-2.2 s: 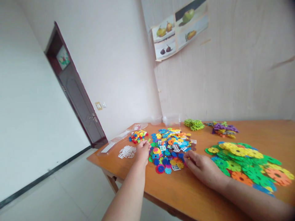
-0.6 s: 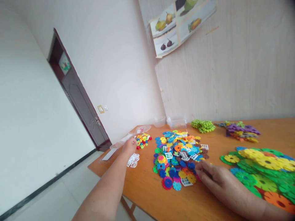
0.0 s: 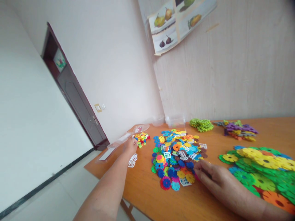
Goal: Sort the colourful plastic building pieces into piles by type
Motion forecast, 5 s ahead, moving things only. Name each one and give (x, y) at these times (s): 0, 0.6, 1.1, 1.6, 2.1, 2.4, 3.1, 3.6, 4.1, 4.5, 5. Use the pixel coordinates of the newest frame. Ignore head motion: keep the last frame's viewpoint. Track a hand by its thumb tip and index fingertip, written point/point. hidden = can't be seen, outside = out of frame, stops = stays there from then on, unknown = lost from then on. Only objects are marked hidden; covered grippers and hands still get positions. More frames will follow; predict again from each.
left hand: (137, 145)/(138, 144) (139, 142)/(139, 142) (165, 146)/(164, 148) (165, 147)/(166, 150) (142, 137)/(144, 137) (134, 140)/(136, 139) (137, 143)/(139, 142) (136, 141)/(138, 141) (156, 139)/(157, 139) (165, 155)/(163, 150) (165, 155)/(167, 153)

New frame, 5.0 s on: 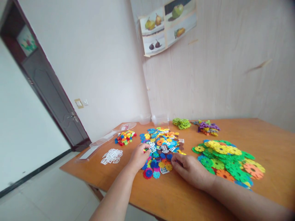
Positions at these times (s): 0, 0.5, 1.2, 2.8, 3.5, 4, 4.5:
white window grid piece: (153, 149) (150, 144) hidden (146, 147) (146, 147) (146, 147) (146, 144)
left hand: (149, 151)/(151, 148) (147, 146)/(148, 147) (156, 146)/(157, 147) (122, 138)/(122, 138) (123, 138)/(123, 137) (128, 133)/(129, 133) unknown

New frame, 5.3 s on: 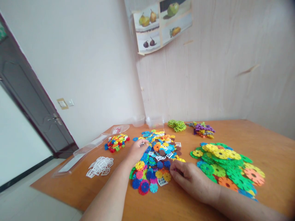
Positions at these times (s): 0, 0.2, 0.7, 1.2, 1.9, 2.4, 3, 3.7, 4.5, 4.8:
white window grid piece: (142, 144) (142, 145) (142, 147) (143, 150) (137, 157) stops
left hand: (149, 145)/(149, 143) (147, 143)/(148, 141) (144, 139)/(146, 140) (143, 139)/(145, 140) (141, 141)/(140, 140) (141, 145)/(140, 144) (136, 146)/(135, 144) (106, 156)/(109, 152) unknown

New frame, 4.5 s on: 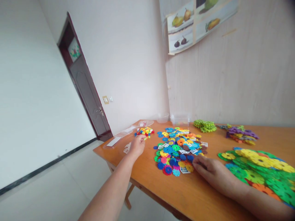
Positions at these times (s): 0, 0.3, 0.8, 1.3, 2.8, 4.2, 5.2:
white window grid piece: (160, 147) (160, 147) (160, 145) (153, 141) hidden hidden hidden
white window grid piece: (166, 145) (166, 145) (166, 145) (166, 145) (166, 145) (149, 138) (140, 147)

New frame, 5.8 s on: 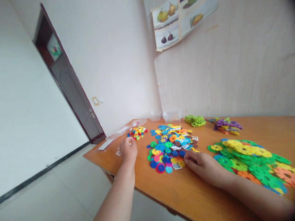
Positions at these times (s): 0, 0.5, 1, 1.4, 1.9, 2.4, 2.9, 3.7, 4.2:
left hand: (132, 140)/(133, 139) (156, 145)/(156, 143) (158, 150)/(158, 146) (158, 148)/(157, 143) (164, 150)/(163, 143) (178, 160)/(174, 149) (143, 146)/(144, 143) (153, 152)/(154, 144) (150, 149)/(153, 146)
right hand: (188, 161)/(189, 165) (188, 160)/(189, 165) (188, 161)/(189, 164) (189, 161)/(188, 163) (188, 157)/(182, 151) (198, 148)/(197, 148) (250, 155)/(246, 155) (248, 158)/(244, 157) (245, 158)/(242, 158)

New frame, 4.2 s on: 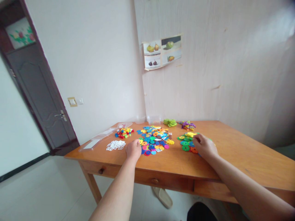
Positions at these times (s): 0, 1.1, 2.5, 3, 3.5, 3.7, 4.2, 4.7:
left hand: (138, 143)/(140, 141) (166, 146)/(168, 146) (137, 141)/(137, 138) (147, 142)/(147, 137) (147, 140)/(148, 140) (147, 137)/(149, 137) (172, 145)/(172, 142) (173, 146)/(171, 143)
right hand: (194, 139)/(193, 141) (170, 147)/(170, 149) (192, 138)/(193, 142) (184, 142)/(187, 145) (184, 141)/(187, 147) (184, 141)/(186, 146) (173, 155)/(172, 144) (178, 149)/(177, 143)

